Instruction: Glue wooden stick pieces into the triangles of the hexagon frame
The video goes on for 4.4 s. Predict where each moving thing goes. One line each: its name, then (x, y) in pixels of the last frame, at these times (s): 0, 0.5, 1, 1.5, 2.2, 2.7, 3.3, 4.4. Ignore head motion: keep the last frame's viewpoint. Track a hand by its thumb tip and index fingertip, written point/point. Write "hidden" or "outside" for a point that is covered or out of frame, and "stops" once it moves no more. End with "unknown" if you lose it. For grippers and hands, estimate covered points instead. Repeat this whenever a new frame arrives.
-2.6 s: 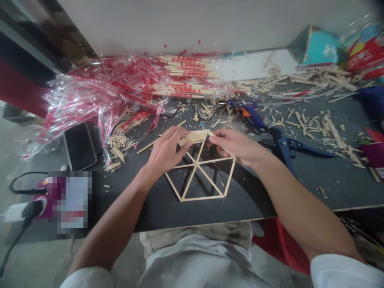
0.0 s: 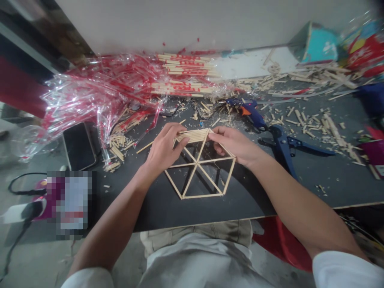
hexagonal wooden stick frame: (197, 163) (199, 159) (199, 158) (198, 159) (199, 160) (195, 165) (191, 170) (191, 170)
left hand: (186, 138)/(185, 132) (181, 133)/(178, 130) (182, 132)/(180, 131) (189, 140)/(182, 131) (189, 142)/(183, 131) (192, 145)/(189, 131) (191, 146)/(192, 141) (188, 148)/(189, 139)
right hand: (202, 134)/(211, 139) (206, 131)/(214, 138) (208, 130)/(214, 136) (211, 131)/(216, 134) (208, 133)/(217, 136) (203, 133)/(211, 139) (195, 140)/(206, 144) (204, 134)/(208, 140)

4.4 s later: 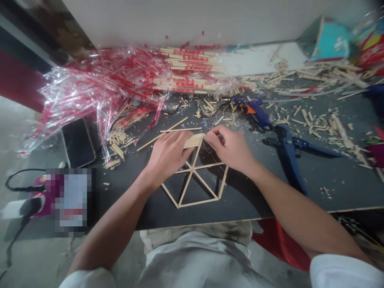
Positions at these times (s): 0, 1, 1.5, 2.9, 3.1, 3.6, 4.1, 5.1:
hexagonal wooden stick frame: (193, 169) (192, 169) (192, 168) (192, 169) (192, 169) (192, 169) (196, 168) (199, 162)
blue hot glue gun: (256, 109) (256, 92) (225, 115) (234, 108) (246, 100) (248, 104) stops
left hand: (190, 146)/(191, 138) (190, 147)/(191, 138) (190, 147)/(191, 138) (190, 146)/(191, 138) (191, 148)/(191, 138) (193, 148)/(192, 139) (193, 147)/(191, 140) (182, 136)/(184, 134)
right hand: (207, 132)/(211, 138) (238, 118)/(250, 104) (231, 129)/(234, 126) (232, 124)/(236, 112) (237, 118)/(245, 105) (208, 148)/(211, 143) (211, 149)/(213, 145) (213, 141)/(219, 139)

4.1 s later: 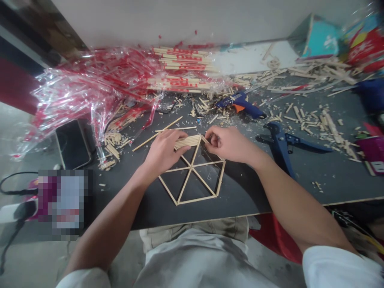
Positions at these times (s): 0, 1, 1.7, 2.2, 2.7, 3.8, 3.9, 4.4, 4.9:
left hand: (188, 146)/(187, 139) (177, 135)/(180, 134) (177, 134)/(182, 135) stops
right hand: (206, 147)/(208, 143) (208, 140)/(213, 138) (198, 141)/(205, 131) (204, 134)/(206, 134) (200, 139)/(206, 135) (213, 125)/(211, 130) (212, 126)/(210, 130) (212, 124)/(208, 128) (214, 124)/(208, 128)

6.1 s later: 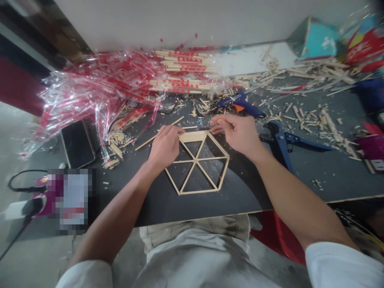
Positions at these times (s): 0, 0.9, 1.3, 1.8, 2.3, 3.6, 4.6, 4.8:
short wooden stick: (185, 128) (185, 128) (185, 128) (185, 128) (185, 128) (178, 126) (192, 124) (196, 125)
left hand: (177, 134)/(183, 136) (177, 134)/(183, 136) (178, 133)/(183, 136) (178, 133)/(182, 136) (178, 133)/(183, 136) (168, 127)/(169, 130) (178, 130)/(179, 130) (181, 132)/(182, 132)
right hand: (214, 121)/(209, 124) (219, 121)/(219, 122) (243, 100)/(242, 102) (211, 131)/(209, 130) (205, 134)/(202, 139) (219, 120)/(224, 124) (229, 118)/(217, 116) (226, 119)/(213, 118)

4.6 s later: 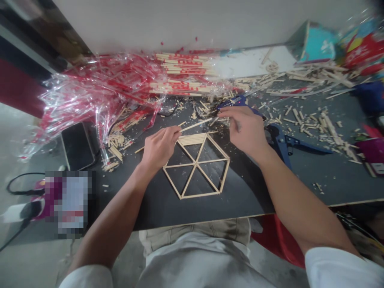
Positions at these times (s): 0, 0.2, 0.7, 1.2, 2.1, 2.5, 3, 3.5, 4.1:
short wooden stick: (192, 126) (197, 128) (195, 135) (198, 133) (198, 129) (196, 133) (196, 137) stops
left hand: (179, 133)/(179, 133) (182, 135)/(182, 135) (184, 137)/(184, 138) (186, 139)/(185, 139) (181, 135)/(183, 133) (181, 135)/(182, 137) (187, 140)/(186, 140) (182, 139)/(186, 144) (178, 133)/(182, 134)
right hand: (230, 121)/(217, 119) (227, 122)/(213, 121) (210, 134)/(206, 135) (213, 129)/(211, 132) (214, 130)/(212, 134) (211, 133)/(208, 136) (209, 136)/(204, 137) (207, 139)/(203, 140) (205, 144)/(207, 147)

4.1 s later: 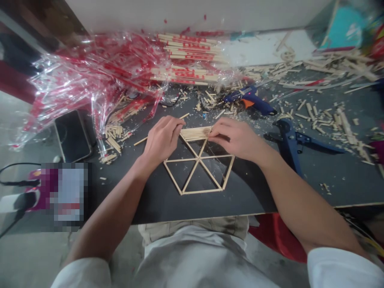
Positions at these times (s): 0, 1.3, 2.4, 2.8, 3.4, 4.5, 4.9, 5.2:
left hand: (180, 126)/(184, 126) (196, 140)/(196, 141) (195, 140)/(193, 138) (195, 139)/(193, 140) (195, 138)/(194, 141) (199, 140)/(196, 140) stops

